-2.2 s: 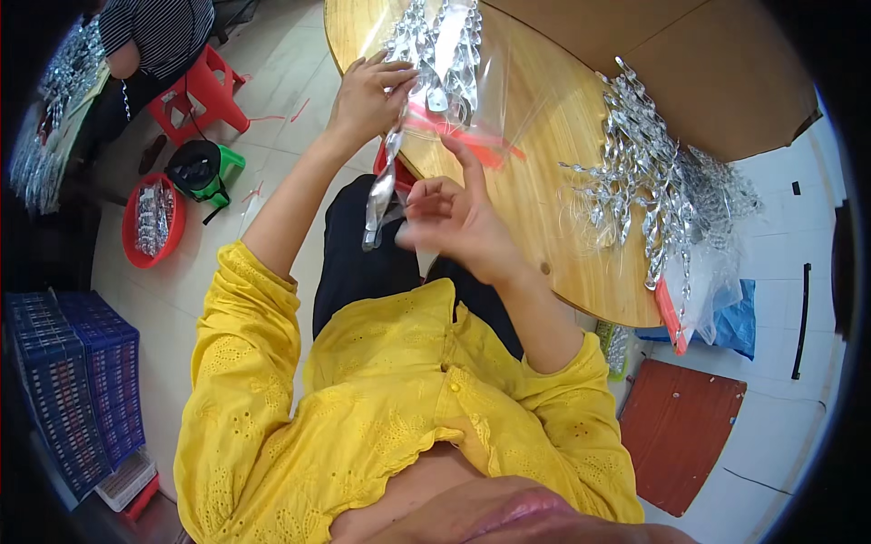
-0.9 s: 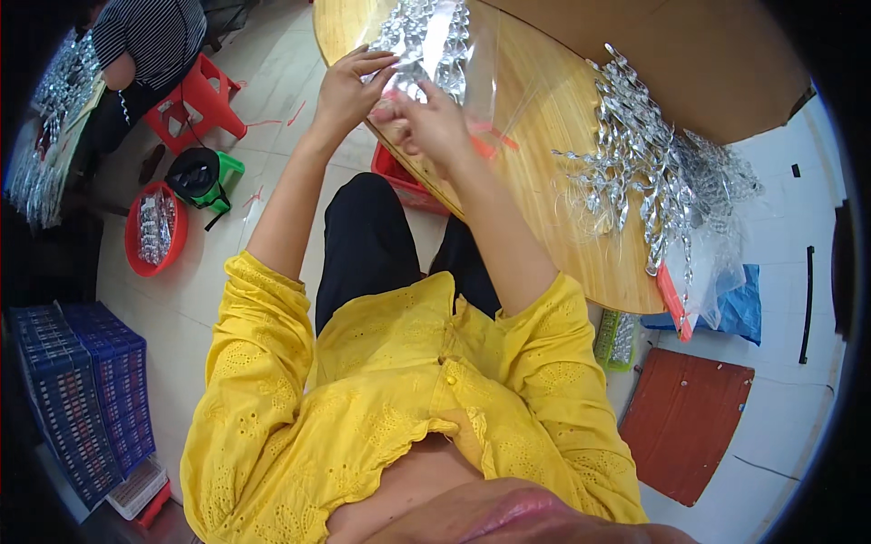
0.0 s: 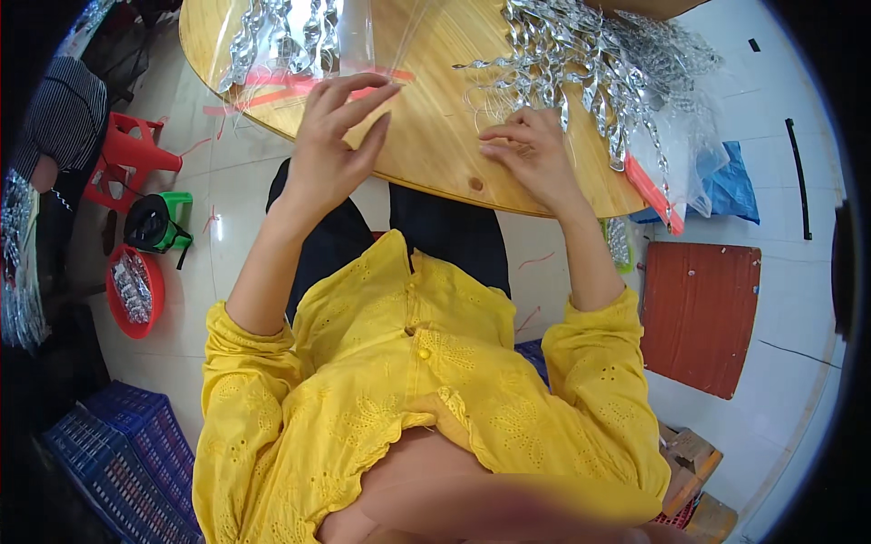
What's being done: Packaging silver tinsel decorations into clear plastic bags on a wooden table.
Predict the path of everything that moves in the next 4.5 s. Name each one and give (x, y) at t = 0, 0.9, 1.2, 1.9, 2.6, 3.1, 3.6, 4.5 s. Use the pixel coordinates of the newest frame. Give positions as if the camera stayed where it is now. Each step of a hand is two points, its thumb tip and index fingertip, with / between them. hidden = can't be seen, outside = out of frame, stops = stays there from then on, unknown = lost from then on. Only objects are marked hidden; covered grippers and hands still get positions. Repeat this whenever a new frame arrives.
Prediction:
silver spiral tinsel strip: hidden hidden hidden hidden (342, 237) (335, 239) (341, 239) (312, 233)
thin white string: hidden hidden hidden hidden hidden (364, 163) (366, 172) (397, 148)
left hand: (382, 119)/(400, 91) (480, 82)/(490, 62) (563, 86)/(589, 75) outside (335, 160)/(372, 147) (337, 162)/(358, 163) (345, 170)/(364, 173) (301, 141)/(308, 128)
right hand: (495, 150)/(499, 140) (745, 72)/(742, 60) (734, 174)/(723, 157) (640, 187)/(636, 173) (410, 172)/(407, 166) (382, 179)/(384, 176) (379, 179)/(384, 165) (484, 141)/(484, 138)

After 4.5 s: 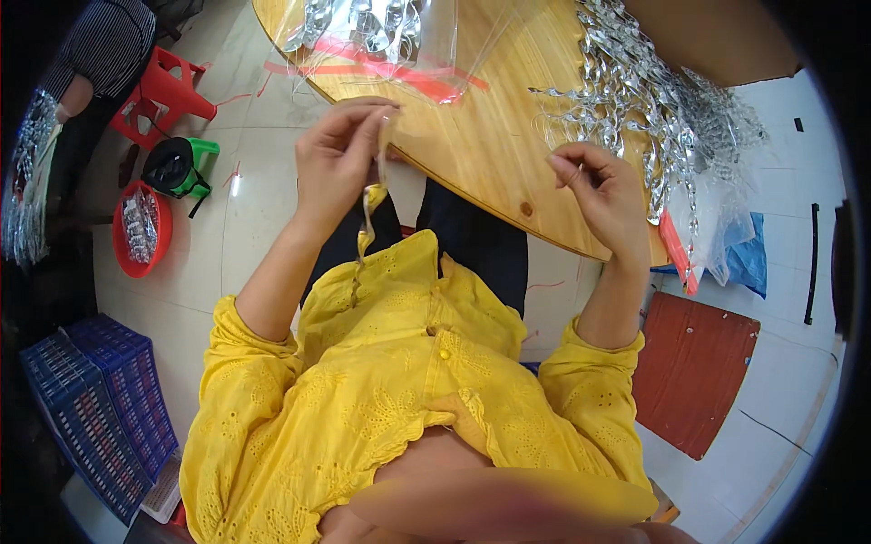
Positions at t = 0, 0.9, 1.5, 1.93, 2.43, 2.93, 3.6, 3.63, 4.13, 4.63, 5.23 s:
silver spiral tinsel strip: (369, 215) (376, 235) (375, 256) (369, 254) (369, 259) (373, 240) (398, 229) (398, 229) (421, 208) (421, 228) (385, 235)
thin white string: (476, 152) (501, 113) (491, 123) (473, 126) (479, 123) (484, 133) (528, 104) (529, 104) (526, 103) (495, 131) (499, 150)
left hand: (381, 118)/(390, 107) (445, 88)/(442, 96) (469, 127)/(459, 130) (463, 122)/(455, 126) (467, 130)/(460, 132) (452, 120)/(445, 122) (521, 105)/(515, 115) (522, 106)/(516, 117) (493, 120)/(504, 124) (478, 153)/(490, 133) (474, 144)/(483, 162)
right hand: (558, 168)/(558, 165) (576, 116)/(568, 114) (540, 116)/(522, 108) (504, 148)/(482, 162) (544, 115)/(517, 99) (518, 153)/(512, 151) (543, 113)/(557, 103) (543, 113)/(555, 101) (560, 94)/(584, 86) (499, 159)/(534, 142) (498, 175)/(484, 136)

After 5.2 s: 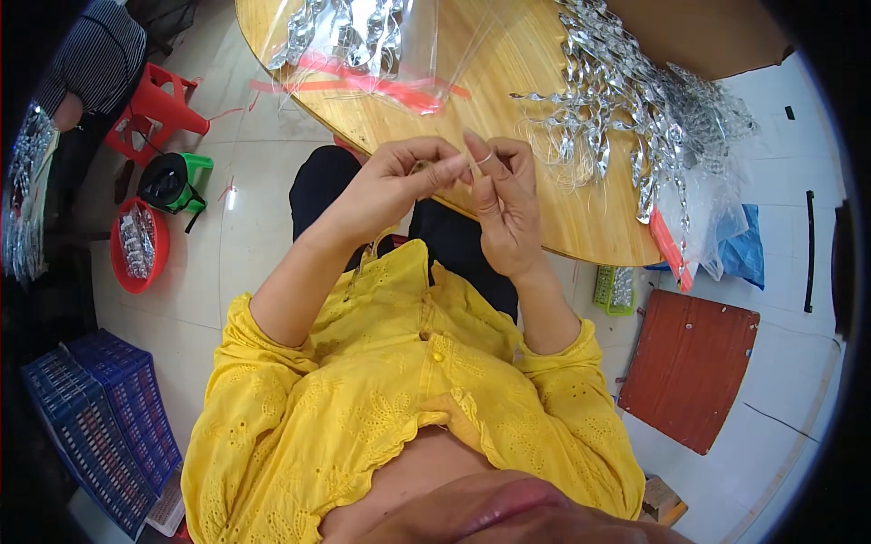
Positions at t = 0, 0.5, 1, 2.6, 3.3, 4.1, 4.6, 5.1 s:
silver spiral tinsel strip: (373, 246) (372, 231) (353, 238) (439, 180) (400, 47) hidden hidden hidden
thin white string: (480, 159) (487, 144) (443, 161) (478, 319) (402, 103) hidden hidden hidden
left hand: (455, 154)/(466, 171) (440, 143)/(452, 150) (394, 160)/(403, 169) (378, 57)/(405, 36) (400, 54)/(406, 44) (375, 56)/(387, 43) (433, 70)/(453, 50) (499, 103)/(512, 79)
right hand: (480, 183)/(466, 145) (532, 148)/(524, 140) (530, 166)/(525, 162) (470, 261)/(471, 280) (399, 112)/(421, 75) (405, 56)/(421, 17) (602, 214)/(608, 208) (633, 174)/(632, 170)

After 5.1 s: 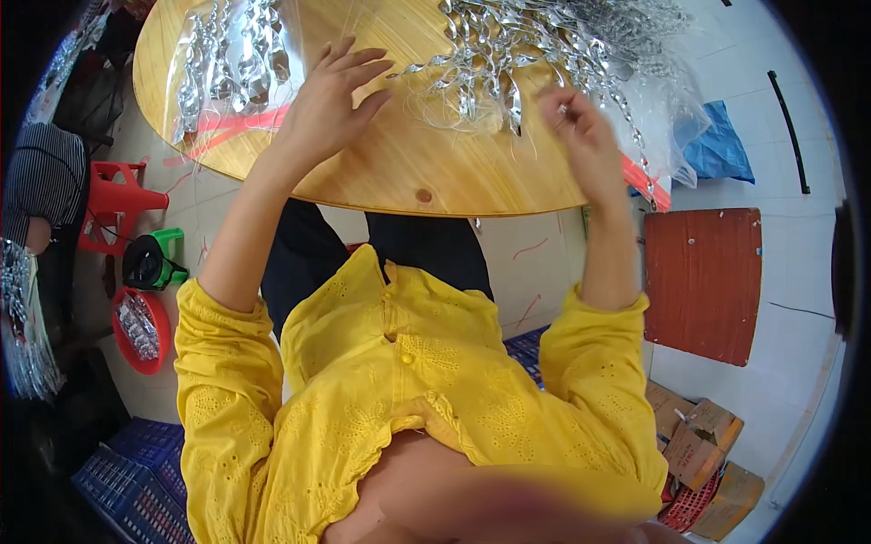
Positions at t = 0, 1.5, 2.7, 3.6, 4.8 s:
silver spiral tinsel strip: hidden hidden (147, 116) (274, 293) (275, 308)
thin white string: hidden hidden hidden (293, 220) (285, 263)
left hand: (388, 92)/(394, 64) (451, 1)/outside (85, 249)/(79, 215) (266, 235)/(286, 212) (274, 249)/(298, 236)
right hand: (548, 109)/(548, 105) (638, 200)/(636, 196) (551, 192)/(548, 187) (312, 234)/(311, 224) (292, 257)/(302, 199)

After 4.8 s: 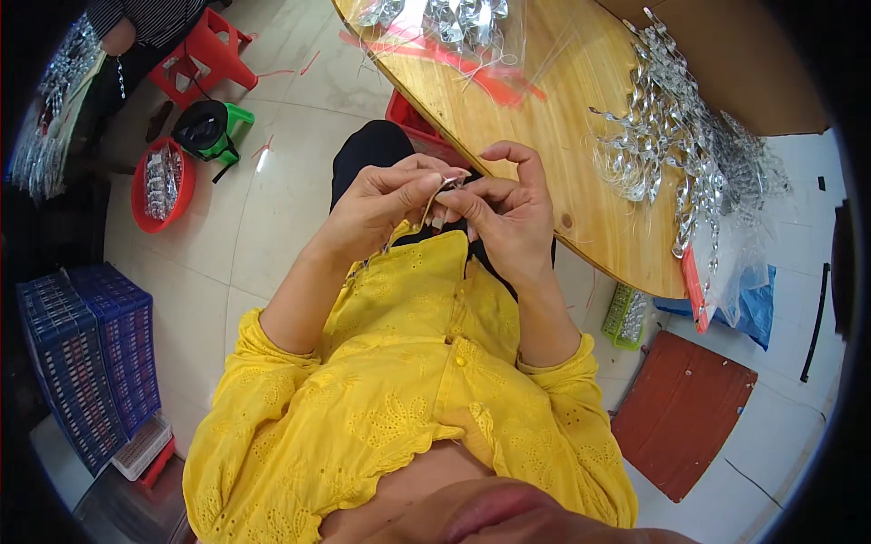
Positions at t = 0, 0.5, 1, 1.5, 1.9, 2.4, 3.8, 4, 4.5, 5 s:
silver spiral tinsel strip: (395, 234) (382, 210) hidden hidden hidden (445, 219) hidden hidden hidden hidden
thin white string: (435, 199) (477, 158) (530, 124) (543, 138) (548, 139) (566, 134) (512, 140) (520, 148) (503, 160) (517, 155)
left hand: (434, 179)/(459, 182) (421, 125)/(434, 134) (467, 118)/(468, 127) (531, 124)/(535, 129) (541, 128)/(537, 133) (555, 125)/(552, 137) (501, 152)/(517, 148) (494, 144)/(504, 154) (495, 160)/(495, 178) (481, 160)/(493, 169)
right hand: (454, 198)/(485, 154) (544, 180)/(541, 174) (587, 127)/(585, 122) (559, 154)/(563, 140) (564, 151)/(571, 139) (574, 143)/(581, 135) (528, 169)/(515, 141) (524, 177)/(504, 140) (513, 166)/(513, 157) (567, 149)/(550, 141)

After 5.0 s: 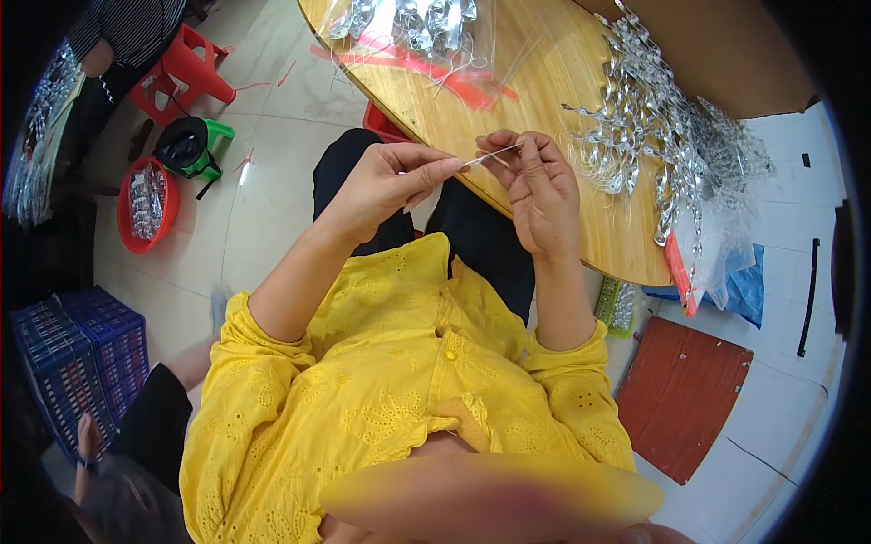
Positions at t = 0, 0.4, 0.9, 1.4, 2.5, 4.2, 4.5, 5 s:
silver spiral tinsel strip: hidden hidden hidden hidden (317, 205) (293, 201) (306, 237) hidden
thin white string: (489, 155) (470, 166) (467, 184) (484, 171) (465, 181) (451, 164) (442, 167) (443, 168)
left hand: (453, 163)/(466, 170) (450, 170)/(454, 174) (461, 176)/(467, 175) (440, 172)/(444, 176) (446, 185)/(444, 179) (425, 192)/(441, 176) (426, 193)/(439, 171) (428, 185)/(440, 174)
right hand: (538, 145)/(520, 139) (522, 155)/(499, 141) (485, 163)/(468, 162) (533, 159)/(526, 165) (485, 177)/(475, 177) (458, 198)/(463, 196) (468, 192)/(466, 187) (471, 189)/(454, 173)

